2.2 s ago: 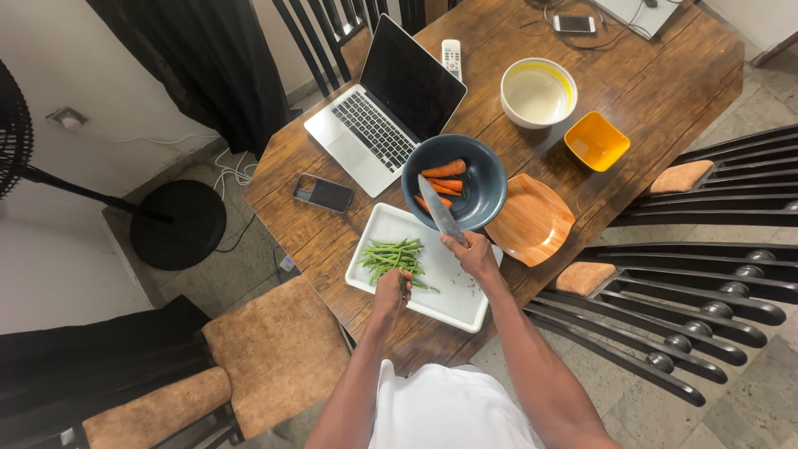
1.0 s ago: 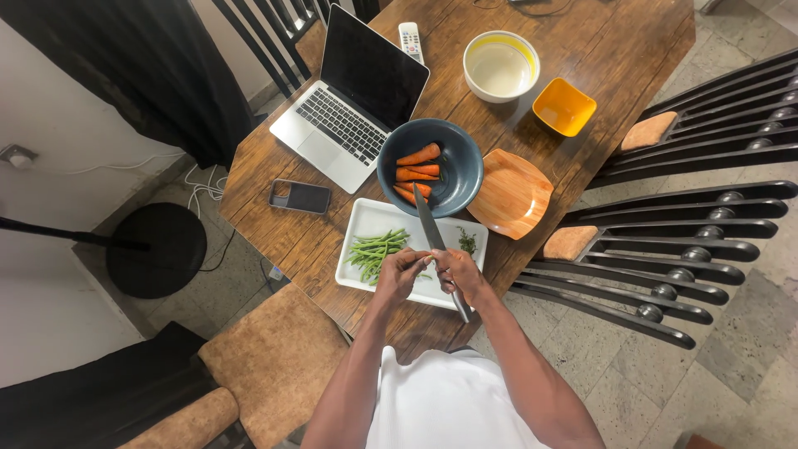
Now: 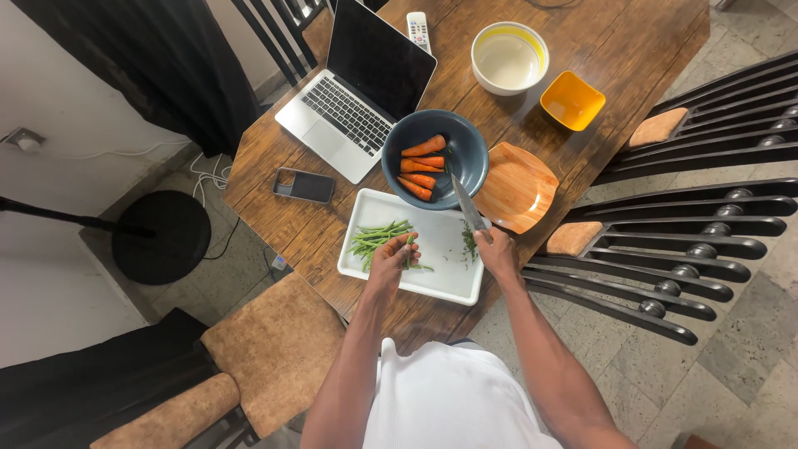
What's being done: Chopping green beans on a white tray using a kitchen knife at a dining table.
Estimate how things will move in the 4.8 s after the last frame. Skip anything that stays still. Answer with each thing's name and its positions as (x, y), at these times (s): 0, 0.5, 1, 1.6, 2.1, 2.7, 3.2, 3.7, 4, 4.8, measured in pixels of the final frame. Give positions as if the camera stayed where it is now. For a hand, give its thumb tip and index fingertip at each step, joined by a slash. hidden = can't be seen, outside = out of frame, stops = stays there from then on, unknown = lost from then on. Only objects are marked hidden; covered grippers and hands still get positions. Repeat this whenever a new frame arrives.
large steel kitchen knife: (476, 224) (447, 226) (445, 221) (446, 220) (448, 232) (479, 230) (482, 231) (482, 248) (470, 254) (469, 253)
green bean: (409, 251) (419, 229) (424, 226) (435, 231) (441, 233) (378, 264) hidden hidden hidden hidden
left hand: (409, 245)/(416, 235) (412, 225)/(411, 214) (426, 231)/(426, 225) (438, 235)/(438, 233) (442, 238)/(450, 240) (378, 256)/(382, 258) (393, 242)/(395, 234) (418, 277)/(423, 268) (414, 277)/(418, 270) (424, 269)/(424, 264)
right hand: (475, 236)/(482, 237) (441, 241)/(442, 243) (441, 232)/(439, 240) (446, 228)/(450, 245) (454, 229)/(449, 255) (480, 236)/(486, 256) (474, 244)/(484, 242) (475, 261)/(481, 260) (464, 272)/(472, 270) (463, 268)/(472, 271)

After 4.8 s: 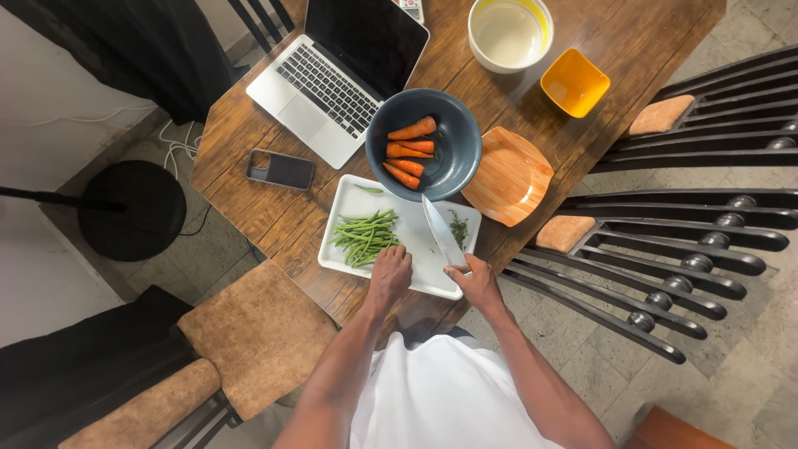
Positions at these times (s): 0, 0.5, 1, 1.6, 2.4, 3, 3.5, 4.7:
large steel kitchen knife: (454, 253) (457, 252) (479, 244) (496, 243) (413, 206) (410, 229) (397, 245) (457, 201)
green bean: hidden hidden hidden (446, 144) (399, 231) (383, 230) (383, 245) (379, 234)
left hand: (406, 267)/(406, 261) (393, 225)/(390, 226) (445, 147)/(436, 149) (448, 156)/(439, 159) (400, 230)/(405, 224) (384, 230)/(393, 220) (388, 241)/(386, 244) (381, 227)/(387, 230)
right hand: (446, 269)/(456, 272) (451, 267)/(460, 270) (468, 259)/(470, 263) (482, 259)/(482, 261) (404, 225)/(405, 227) (406, 233)/(407, 243) (395, 247)/(399, 264) (448, 215)/(464, 225)

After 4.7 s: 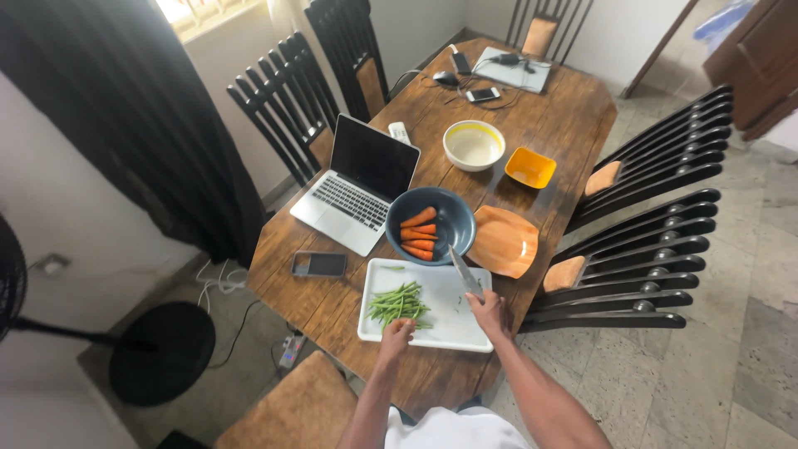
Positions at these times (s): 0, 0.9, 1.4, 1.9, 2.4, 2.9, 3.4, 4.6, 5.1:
large steel kitchen knife: (471, 283) (456, 295) (481, 352) (481, 339) (446, 303) (448, 307) (445, 316) (453, 318) (472, 304)
green bean: (409, 327) (407, 319) (399, 324) (411, 322) (423, 313) (429, 317) (426, 324) (425, 355) (387, 341)
left hand: (410, 320)/(415, 323) (401, 314)/(402, 316) (402, 322)/(399, 320) (411, 312)/(411, 313) (425, 306)/(425, 309) (426, 312)/(426, 313) (433, 318)/(428, 317) (431, 344)/(430, 345) (380, 338)/(385, 335)
right hand: (467, 295)/(481, 303) (456, 315)/(469, 320) (488, 360)/(495, 368) (487, 352)/(490, 356) (445, 307)/(447, 321) (440, 309)/(440, 319) (441, 314)/(445, 329) (451, 332)/(456, 342) (470, 316)/(483, 320)

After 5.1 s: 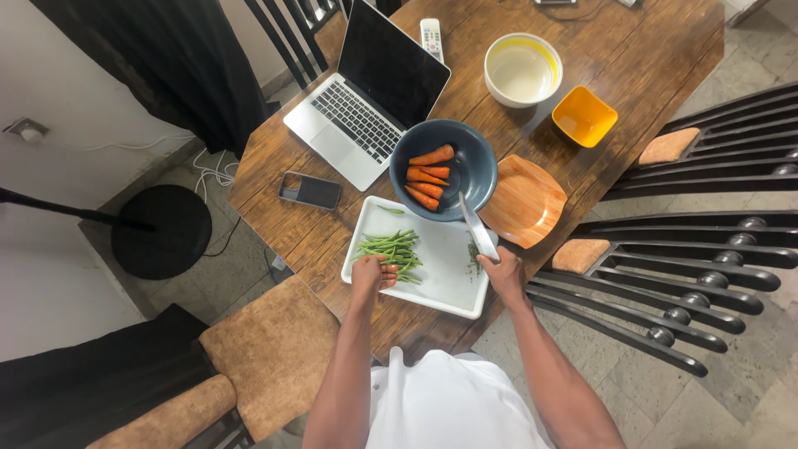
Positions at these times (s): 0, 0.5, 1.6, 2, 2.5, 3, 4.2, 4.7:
large steel kitchen knife: (484, 243) (492, 251) (484, 253) (489, 254) (490, 245) (496, 248) (509, 261) (466, 230)
green bean: (384, 264) (377, 245) hidden hidden hidden hidden hidden hidden
green bean: (391, 210) (391, 210) (405, 202) (415, 199) (427, 195) (438, 191) (441, 171) (412, 202)
small orange carrot: (426, 190) (426, 190) (426, 190) (426, 190) (437, 182) (442, 177) stops
small orange carrot: (423, 198) (423, 198) (423, 198) (423, 198) (425, 186) (434, 166) stops
left hand: (377, 261)/(384, 258) (389, 244)/(378, 251) (396, 214)/(398, 204) (397, 214)/(393, 211) (441, 203)/(433, 192) (435, 179)/(436, 165) (443, 177)/(439, 175) (415, 202)/(418, 202)
right hand: (479, 255)/(492, 262) (482, 265)/(489, 268) (480, 271)/(481, 274) (482, 270)/(487, 277) (486, 262)/(495, 271) (490, 264)/(498, 274) (504, 276)/(508, 284) (459, 241)/(458, 252)

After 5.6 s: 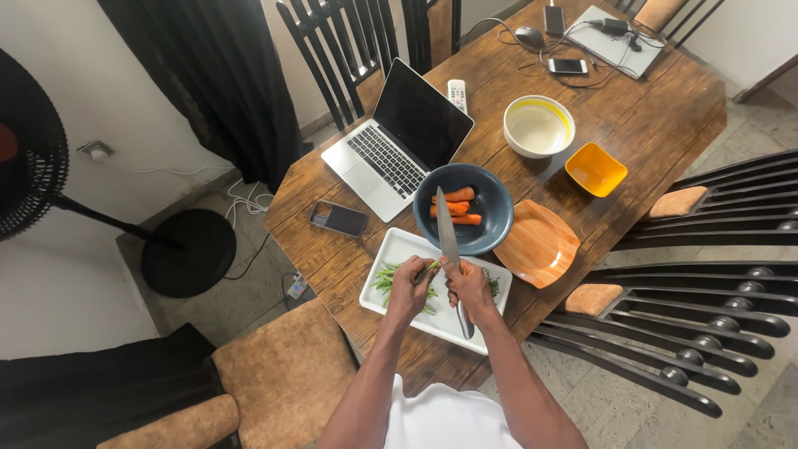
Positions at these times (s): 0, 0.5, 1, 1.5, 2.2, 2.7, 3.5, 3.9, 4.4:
large steel kitchen knife: (451, 254) (458, 268) (489, 267) (502, 272) (465, 277) (468, 275) (462, 284) (487, 265) (495, 270)
green bean: (431, 266) (446, 271) (407, 285) (421, 279) (437, 277) (442, 278) (443, 292) (413, 293) (402, 286)
left hand: (437, 269)/(436, 266) (446, 275)/(448, 268) (413, 283)/(413, 287) (418, 266)/(421, 269) (429, 266)/(432, 271) (437, 268)/(440, 273) (436, 282)/(437, 284) (410, 277)/(415, 285) (399, 275)/(403, 274)
right hand: (442, 258)/(448, 277) (457, 267)/(468, 289) (482, 274)/(488, 294) (493, 286)/(504, 293) (455, 281)/(456, 298) (456, 283)/(458, 295) (458, 299)/(468, 314) (477, 278)/(496, 288) (489, 281)/(496, 283)

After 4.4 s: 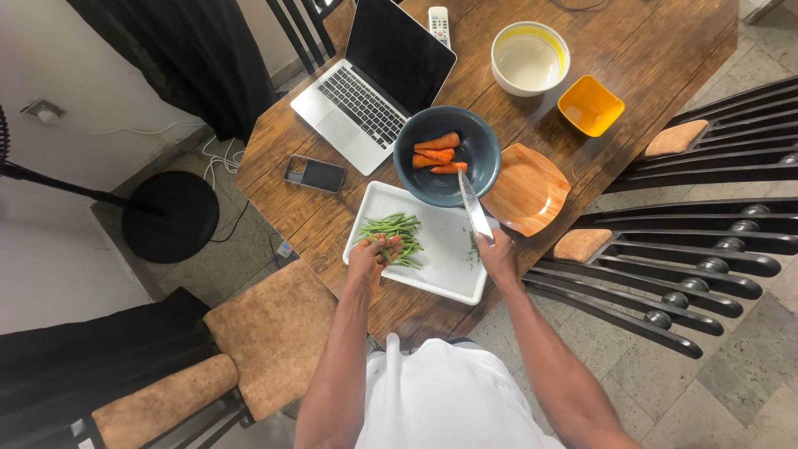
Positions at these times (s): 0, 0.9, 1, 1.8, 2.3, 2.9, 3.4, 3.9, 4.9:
large steel kitchen knife: (481, 226) (431, 228) (426, 226) (439, 237) (454, 239) (485, 225) (483, 235) (468, 245) (445, 230)
green bean: (385, 249) (400, 239) (407, 238) (421, 242) (422, 251) (390, 257) (384, 255) (392, 232) (418, 240)
left hand: (382, 238)/(385, 236) (407, 243)/(403, 240) (413, 243)/(411, 241) (429, 245)/(428, 249) (428, 256)/(430, 255) (392, 252)/(399, 247) (377, 240)/(394, 234) (397, 232)/(398, 224) (416, 234)/(420, 228)
right hand: (475, 237)/(482, 239) (426, 240)/(430, 246) (418, 238)/(425, 246) (439, 243)/(444, 256) (454, 243)/(461, 261) (485, 238)/(494, 240) (481, 250)/(488, 256) (462, 259)/(469, 261) (436, 239)/(441, 250)

